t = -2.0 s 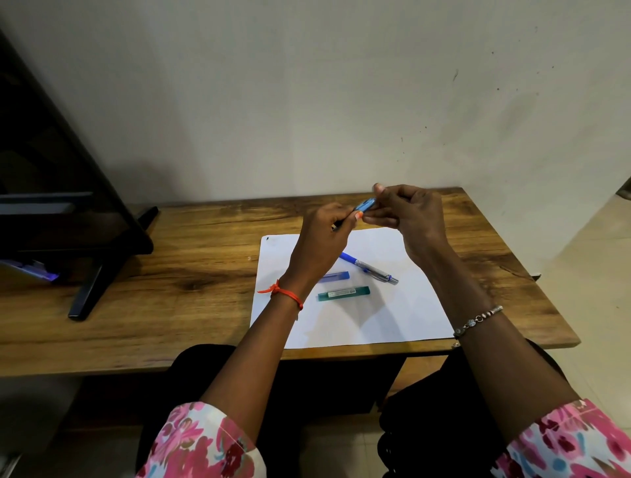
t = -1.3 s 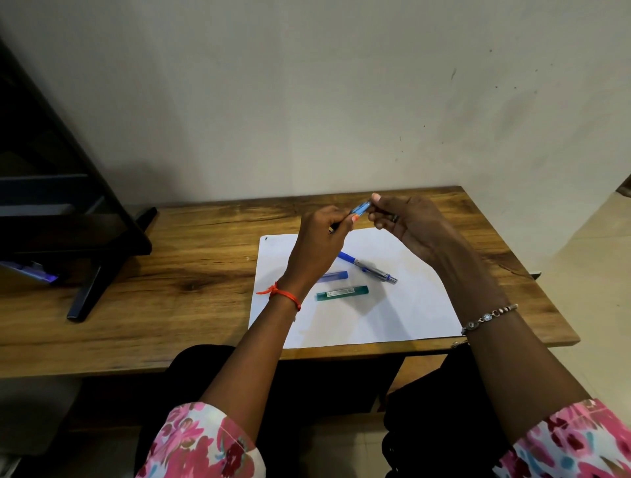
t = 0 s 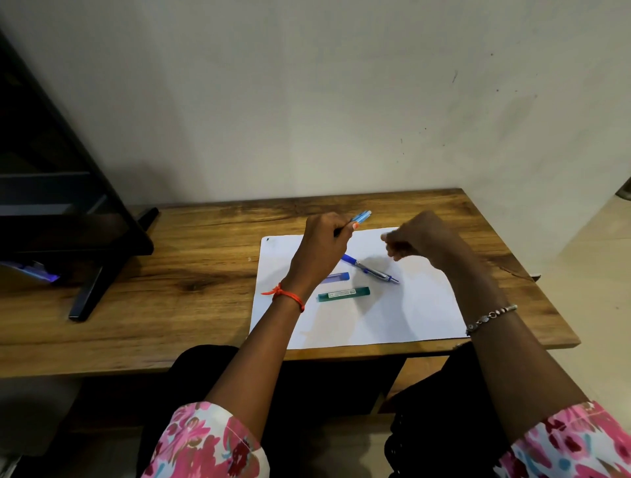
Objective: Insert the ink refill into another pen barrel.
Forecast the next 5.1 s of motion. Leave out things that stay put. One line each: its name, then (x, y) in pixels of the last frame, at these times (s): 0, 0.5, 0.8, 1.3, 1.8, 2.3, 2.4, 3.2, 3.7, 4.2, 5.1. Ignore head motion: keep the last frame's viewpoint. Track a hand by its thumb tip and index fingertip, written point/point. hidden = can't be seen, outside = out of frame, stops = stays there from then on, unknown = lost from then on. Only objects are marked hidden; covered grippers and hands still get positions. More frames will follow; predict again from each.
light blue mechanical pencil: (354, 221) (353, 222) (353, 221) (357, 227) (356, 237) (383, 239) (388, 245) (394, 252) stops
blue lead refill case: (334, 278) (334, 278) (334, 278) (334, 278) (334, 278) (334, 278) (334, 278) (329, 280) (347, 261) (349, 258) (349, 241)
small blue lead case cap: (345, 276) (345, 276) (345, 276) (345, 276) (345, 276) (345, 276) (345, 276) (345, 276) (359, 241) (365, 242) (378, 247)
left hand: (353, 220)/(346, 233) (351, 221)/(346, 234) (352, 221)/(346, 234) (355, 225)/(352, 233) (365, 239)/(364, 228) (321, 226)/(329, 200) (311, 226)/(321, 202) (336, 276)/(334, 269) (351, 251)/(352, 255) (363, 245)/(366, 246) (356, 244)/(356, 234)
right hand: (384, 238)/(390, 246) (406, 259)/(403, 253) (421, 253)/(423, 245) (410, 267)/(426, 246) (374, 230)/(373, 226) (402, 249)/(410, 237) (405, 258)/(417, 242) (400, 236)/(401, 230) (367, 244)/(360, 234) (368, 236)/(361, 229) (368, 244)/(361, 242)

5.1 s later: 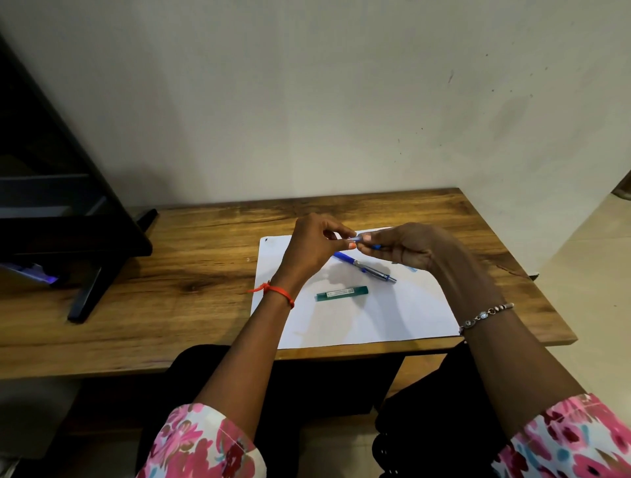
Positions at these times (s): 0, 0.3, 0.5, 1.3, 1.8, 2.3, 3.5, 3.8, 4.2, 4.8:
blue lead refill case: (345, 239) (344, 236) (346, 236) (345, 232) (338, 229) (346, 240) (343, 242) (342, 243) (341, 245) (344, 248)
small blue lead case cap: (376, 246) hidden hidden hidden hidden hidden hidden (365, 219) (357, 226) (357, 230)
left hand: (353, 244)/(354, 233) (349, 239)/(355, 234) (348, 238)/(352, 234) (353, 235)/(351, 222) (344, 225)/(350, 220) (353, 229)/(362, 227) (351, 228)/(357, 225) (350, 230)/(356, 225) (351, 231)/(355, 226) (353, 234)/(358, 227)
right hand: (365, 243)/(358, 241) (366, 246)/(359, 241) (365, 247)/(358, 243) (370, 213)/(365, 214) (400, 192)/(398, 188) (380, 205)/(383, 198) (374, 199)/(373, 202) (364, 214)/(360, 215) (361, 220)/(355, 219) (362, 228)/(356, 229)

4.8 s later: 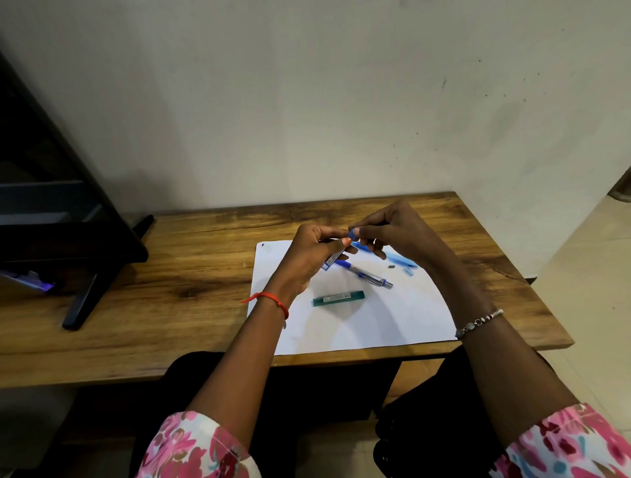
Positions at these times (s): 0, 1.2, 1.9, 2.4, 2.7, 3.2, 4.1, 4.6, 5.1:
light blue mechanical pencil: (389, 257) (389, 257) (393, 256) (362, 212) (350, 222) stops
blue lead refill case: (336, 253) (327, 279) stops
small blue lead case cap: (352, 235) (346, 274) stops
thin pencil lead: hidden (358, 226) (387, 198) (408, 178) (383, 189) (379, 180) (382, 181) (380, 181) hidden
left hand: (348, 239)/(354, 232) (344, 239)/(349, 230) (377, 247)/(393, 233) (347, 220)/(355, 215) (339, 231)/(344, 222) (338, 230)/(343, 222) (339, 229)/(344, 218) stops
right hand: (357, 232)/(351, 233) (374, 215)/(371, 220) (413, 199)/(411, 205) (411, 182)/(410, 175) (388, 185)/(387, 177) (375, 182)/(372, 175) (381, 183)/(376, 175) (378, 183)/(374, 175) (376, 172)/(362, 181)

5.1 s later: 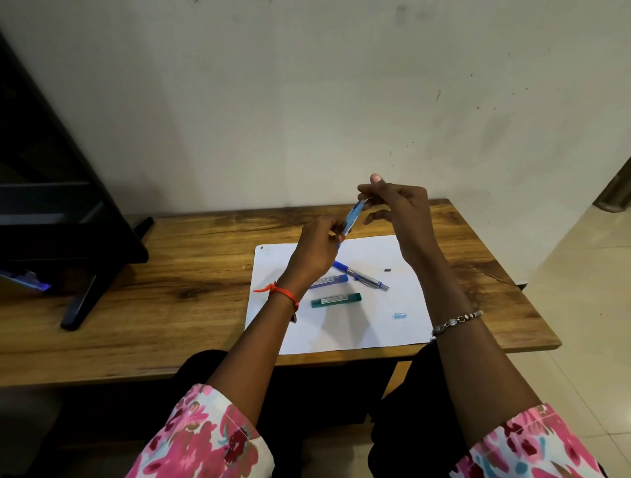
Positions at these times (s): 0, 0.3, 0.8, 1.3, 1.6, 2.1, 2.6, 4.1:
small dark eraser plug: (386, 269) (386, 269) (375, 236) (361, 197) (360, 197) (362, 200) (362, 208) (353, 198)
left hand: (340, 232)/(344, 222) (342, 233)/(344, 224) (344, 232)/(343, 224) (342, 234)/(343, 226) (341, 234)/(343, 227) (340, 235)/(342, 228) (329, 238)/(334, 230) (330, 231)/(332, 223)
right hand: (373, 179)/(360, 187) (379, 241)/(382, 238) (373, 250)/(374, 247) (364, 198)/(365, 183) (365, 200)/(364, 185) (368, 201)/(361, 190) (367, 208)/(359, 201) (380, 273)/(379, 273)

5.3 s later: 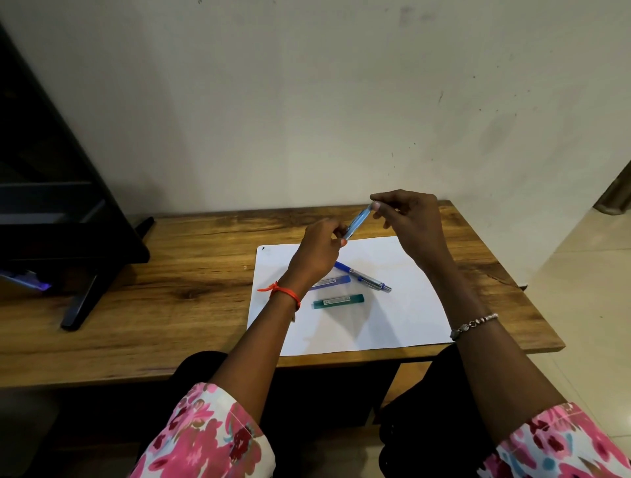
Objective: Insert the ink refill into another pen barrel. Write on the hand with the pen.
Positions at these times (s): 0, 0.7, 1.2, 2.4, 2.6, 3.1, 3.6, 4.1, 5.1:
light blue mechanical pencil: (350, 231) (391, 215) (421, 210) (419, 208) (419, 210) (421, 209) (415, 206) (412, 207) (409, 206)
clear blue pencil end cap: (374, 205) (416, 181) (455, 180) (451, 172) (451, 175) (451, 172) (437, 167) (429, 167) (424, 165)
left hand: (343, 237)/(345, 228) (347, 235)/(351, 240) (364, 254)/(372, 256) (376, 256)/(383, 260) (375, 257)/(382, 261) (377, 260)/(384, 263) (377, 264)/(386, 265) stops
right hand: (375, 204)/(370, 195) (421, 178)/(395, 200) (452, 174)/(435, 208) (449, 167)/(426, 197) (449, 167)/(426, 198) (450, 164)/(424, 197) (435, 160)/(413, 198) (427, 158)/(407, 199) (423, 158)/(403, 196)

